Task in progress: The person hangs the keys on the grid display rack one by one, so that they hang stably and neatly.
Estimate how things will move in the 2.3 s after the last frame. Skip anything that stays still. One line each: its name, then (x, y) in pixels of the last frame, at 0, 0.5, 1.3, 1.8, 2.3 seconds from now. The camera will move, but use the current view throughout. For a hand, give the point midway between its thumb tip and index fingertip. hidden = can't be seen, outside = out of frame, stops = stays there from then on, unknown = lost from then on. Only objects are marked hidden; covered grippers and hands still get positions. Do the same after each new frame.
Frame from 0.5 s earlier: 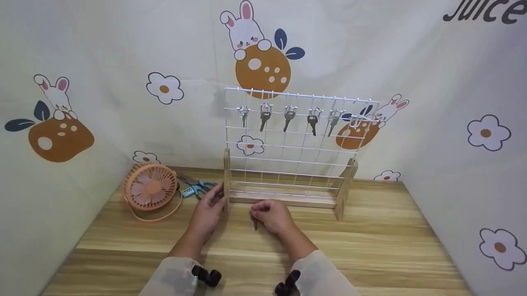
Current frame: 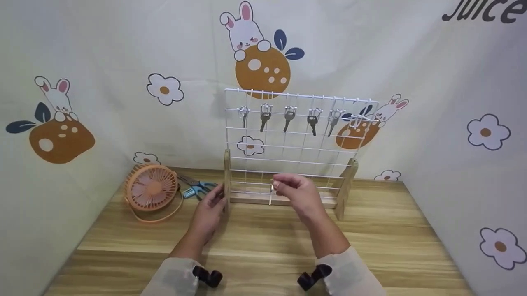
small metal key: (271, 193) (326, 162) (371, 134) (353, 127) (353, 127)
right hand: (271, 184) (327, 154) (374, 124) (366, 144) (362, 175)

